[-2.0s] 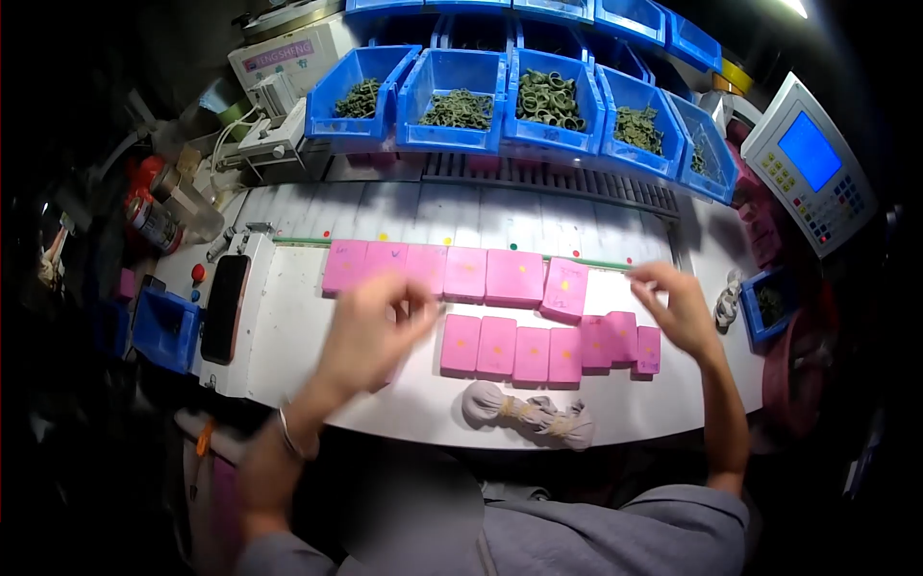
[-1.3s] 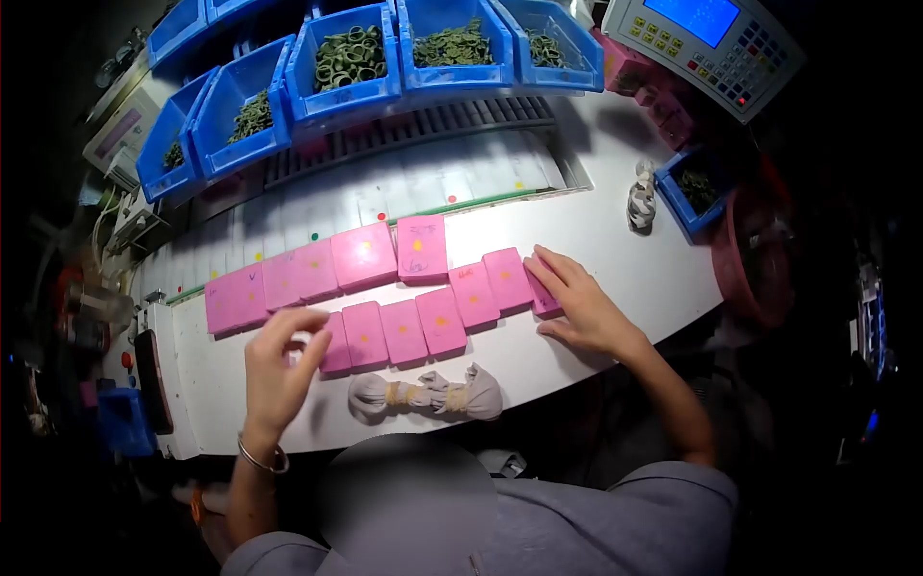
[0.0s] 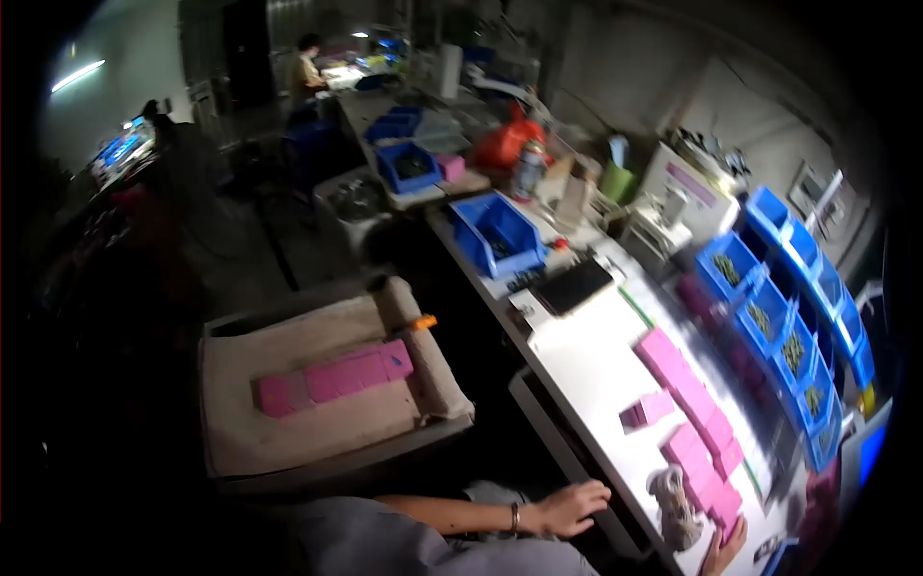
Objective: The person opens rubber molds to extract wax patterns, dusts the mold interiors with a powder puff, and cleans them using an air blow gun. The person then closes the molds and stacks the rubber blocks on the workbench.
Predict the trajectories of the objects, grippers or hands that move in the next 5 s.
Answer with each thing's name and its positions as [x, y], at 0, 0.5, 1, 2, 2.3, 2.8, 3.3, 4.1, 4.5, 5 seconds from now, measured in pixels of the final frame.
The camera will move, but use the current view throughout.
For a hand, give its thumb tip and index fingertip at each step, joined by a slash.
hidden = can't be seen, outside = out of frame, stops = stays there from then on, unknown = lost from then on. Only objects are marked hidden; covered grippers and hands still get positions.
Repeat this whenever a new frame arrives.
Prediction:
pink rubber mold: [730, 524] [729, 534] [707, 496] [668, 419] [676, 420] [688, 429] [692, 433] [706, 431] [703, 426] [659, 437]
green wax ring pattern: hidden hidden hidden [653, 433] [666, 433] [672, 445] [685, 446] [703, 450] [692, 450] [647, 444]
white workbench drawer: [574, 461] [576, 473] [567, 429] stops
left hand: [590, 523]/[604, 506] [598, 511]/[597, 509] [685, 507]/[683, 502] [659, 405]/[660, 444] [668, 406]/[664, 445] [679, 413]/[678, 453] [681, 417]/[686, 449] [697, 450]/[707, 437] [696, 445]/[701, 432] [654, 444]/[656, 438]
right hand: [721, 536]/[738, 523] [716, 543]/[748, 526] [675, 521]/[725, 478] [676, 422]/[678, 411] [687, 421]/[686, 418] [685, 443]/[687, 442] [691, 450]/[697, 445] [701, 456]/[708, 443] [695, 461]/[706, 451] [662, 473]/[652, 490]

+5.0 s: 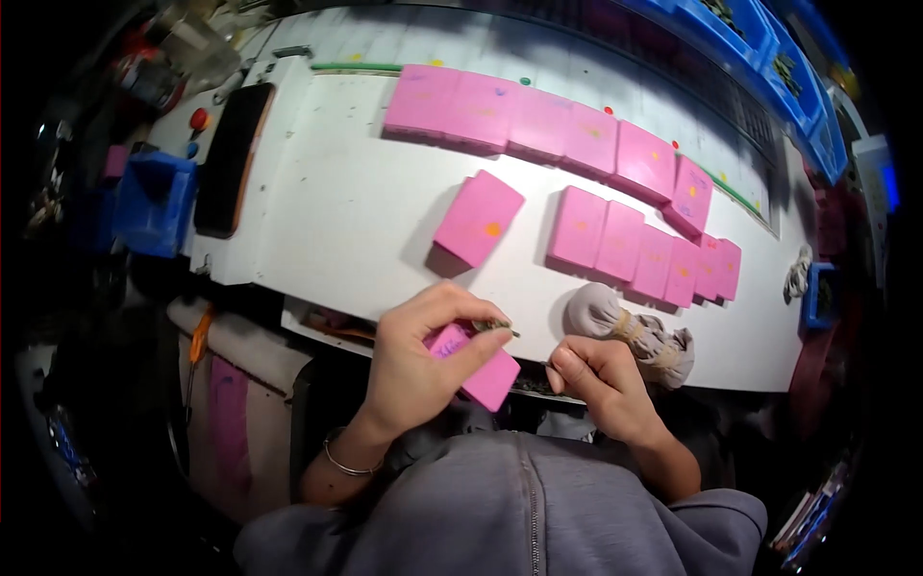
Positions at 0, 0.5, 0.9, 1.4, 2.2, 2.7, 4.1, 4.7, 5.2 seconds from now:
pink rubber mold: [476, 366] [398, 315] [261, 416] [249, 426] [183, 414] [183, 413] [202, 473] [211, 447] [289, 465]
orange air blow gun: [199, 343] [199, 343] [199, 343] [183, 347] [196, 401] [203, 405] [267, 400] [300, 399] [292, 391]
green wax ring pattern: [492, 327] [349, 154] stops
left hand: [498, 336]/[497, 320] [287, 264]/[356, 246] [206, 419]/[246, 398] [204, 452]/[225, 421] [152, 432]/[164, 405] [153, 432]/[165, 404] [150, 495]/[164, 448] [154, 462]/[174, 414] [180, 463]/[228, 371]
right hand: [557, 354]/[555, 384] [422, 383]/[402, 384] [213, 353]/[189, 339] [190, 347]/[177, 335] [205, 414]/[208, 391] [209, 412]/[216, 393] [276, 402]/[254, 392] [298, 375]/[273, 361] [217, 421]/[233, 422]

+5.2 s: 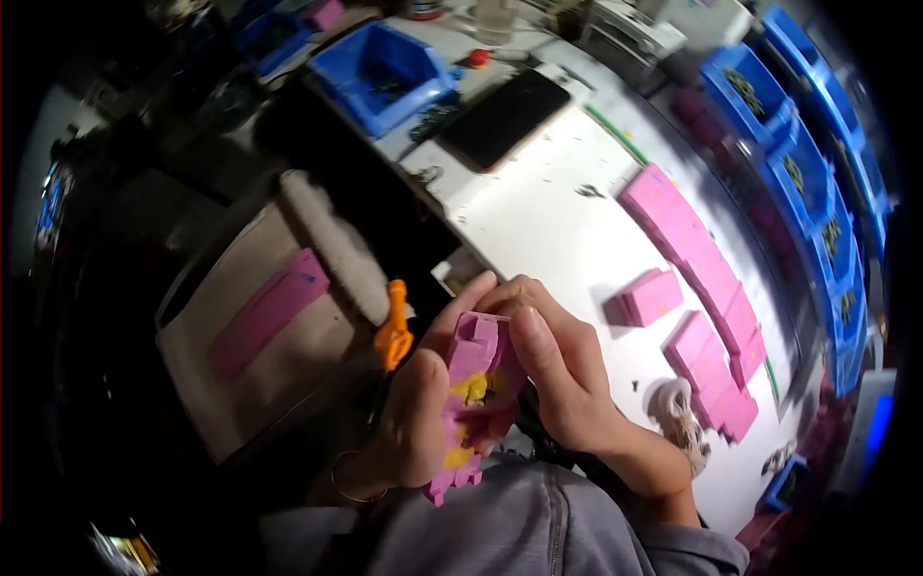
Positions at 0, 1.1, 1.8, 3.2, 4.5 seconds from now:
pink rubber mold: [469, 400] [626, 390] [667, 410] [664, 292] [664, 292]
pink rubber mold: [741, 416] [741, 416] [741, 416] [671, 385] [644, 401]
tied cloth powder puff: [679, 425] [707, 412] [724, 411] stops
green wax ring pattern: hidden hidden hidden [673, 359] [722, 400]
left hand: [416, 340]/[477, 283] [673, 331]/[686, 347] [720, 403]/[706, 371] [716, 333]/[720, 363] [718, 333]/[718, 393]
right hand: [507, 322]/[481, 332] [681, 425]/[711, 388] [698, 411]/[703, 393] [699, 443]/[736, 424] [761, 399]/[762, 385]

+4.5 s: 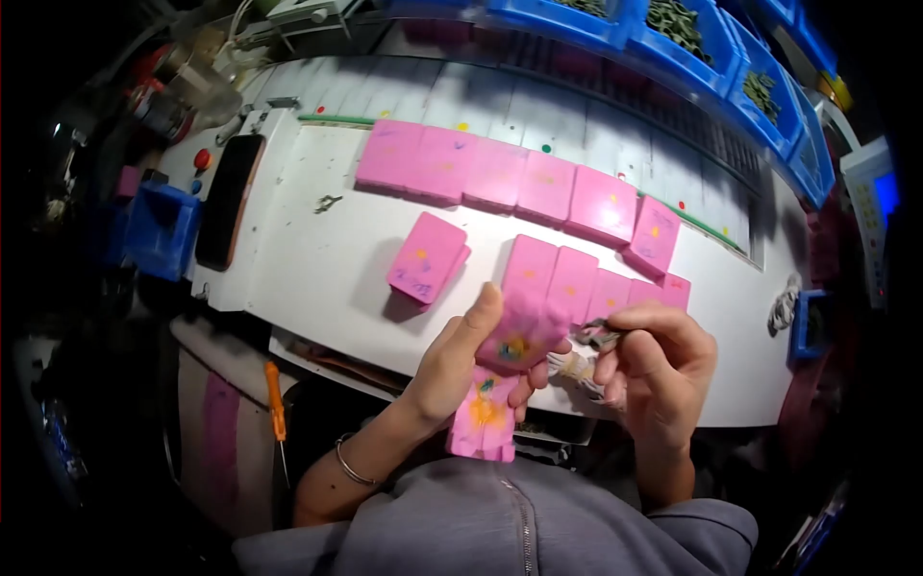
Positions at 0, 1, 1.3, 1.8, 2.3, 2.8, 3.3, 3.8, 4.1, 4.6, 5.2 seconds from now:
pink rubber mold: [505, 372] [496, 415] [477, 403] [370, 329] [219, 462] [194, 426] [170, 405] [167, 392] [165, 394] [131, 448] [143, 456]
orange air blow gun: [275, 406] [275, 406] [275, 406] [275, 406] [275, 406] [279, 421] [201, 398] [208, 396] [212, 408] [249, 442] [255, 418]
green wax ring pattern: [594, 337] [527, 387] [508, 375] [321, 224] stops
left hand: [483, 285]/[557, 346] [524, 384]/[538, 367] [498, 368]/[505, 349] [280, 257]/[360, 237] [169, 447]/[225, 413] [166, 420]/[193, 402] [147, 404]/[166, 388] [144, 386]/[164, 378] [143, 388]/[161, 379] [111, 459]/[118, 422] [117, 469]/[135, 413]
right hand: [623, 338]/[607, 320] [548, 392]/[544, 402] [536, 435]/[540, 427] [465, 414]/[464, 353] [245, 382]/[234, 376] [281, 406]/[258, 402] [213, 413]/[228, 392] [214, 409]/[235, 390] [224, 422]/[243, 402] [273, 433]/[261, 421] [269, 392]/[248, 384]

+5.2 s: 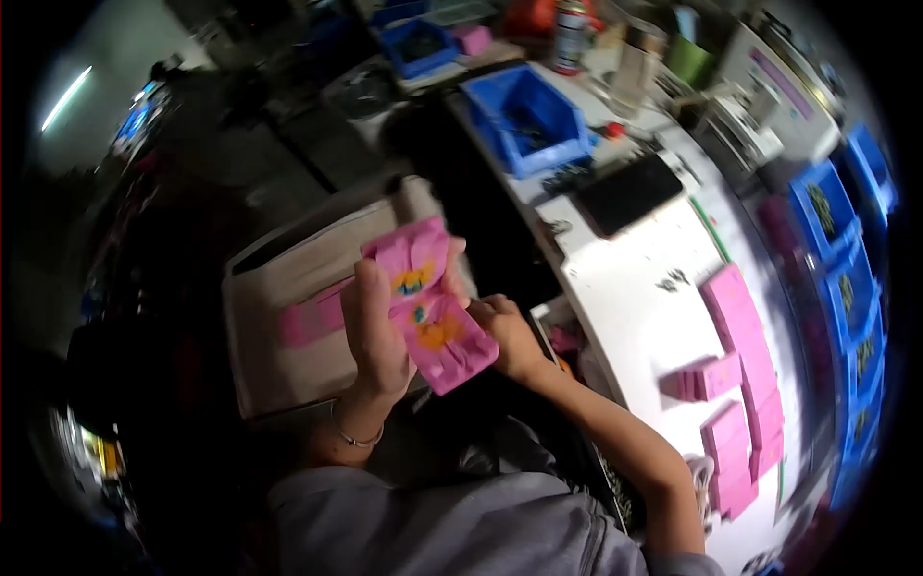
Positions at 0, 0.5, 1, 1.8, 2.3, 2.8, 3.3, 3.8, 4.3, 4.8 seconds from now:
pink rubber mold: [427, 304] [601, 370] [692, 440] [728, 364] stops
pink rubber mold: [740, 498] [740, 498] [740, 498] [696, 483] [685, 463] [680, 475] [677, 480] [667, 475] [652, 524] [646, 509]
orange air blow gun: [444, 339] [475, 332] stops
green wax ring pattern: hidden hidden hidden hidden [752, 451] [761, 464] [750, 470] [771, 509] [759, 492] [736, 479]
left hand: [347, 268]/[449, 247] [587, 354]/[609, 326] [711, 432]/[698, 388] [758, 501]/[747, 468] [765, 416]/[756, 454] [771, 430]/[746, 474] [771, 431]/[744, 471] [764, 417]/[754, 469] [751, 498]/[770, 477] [737, 489]/[747, 481]
right hand: [481, 334]/[470, 310] [613, 381]/[626, 328] [706, 460]/[725, 431] [729, 502]/[787, 459] [725, 507]/[749, 489] [774, 465]/[778, 452] [747, 479]/[759, 473] [765, 506]/[776, 497] [756, 497]/[763, 485] [732, 495]/[744, 488]

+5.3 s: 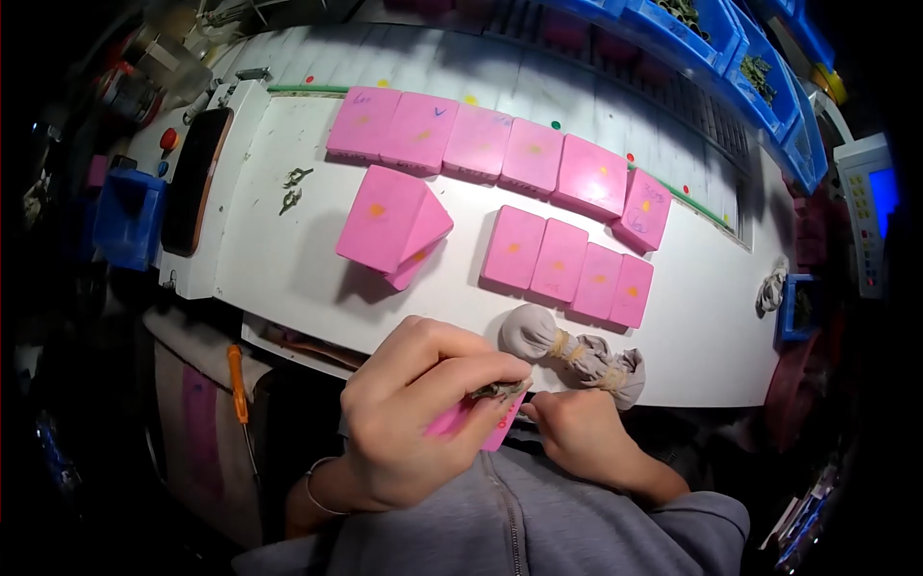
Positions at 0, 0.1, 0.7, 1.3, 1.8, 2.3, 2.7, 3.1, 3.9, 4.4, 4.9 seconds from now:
pink rubber mold: [479, 422] [479, 421] [489, 456] [498, 476] [468, 442] [478, 445] [483, 451] [488, 481] [545, 485] [497, 403] [493, 394]
green wax ring pattern: [498, 389] [496, 386] [515, 431] [514, 448] [538, 455] [550, 448] [559, 455] [553, 460] [546, 458] [532, 453] [531, 451]
left hand: [495, 388]/[512, 360] [490, 387]/[507, 359] [531, 435]/[530, 414] [527, 455]/[539, 429] [530, 451]/[560, 418] [520, 457]/[556, 413] [516, 442]/[562, 413] [552, 452]/[581, 426] [533, 443]/[582, 424] [519, 422]/[561, 410] [498, 422]/[558, 396]
right hand: [523, 411]/[545, 419] [519, 416]/[543, 422] [550, 416]/[557, 387] [541, 440]/[547, 404] [587, 532]/[605, 510] [580, 513]/[608, 504] [566, 516]/[594, 509] [561, 516]/[589, 513] [547, 533]/[577, 522] [553, 523]/[569, 507] [556, 517]/[566, 501]

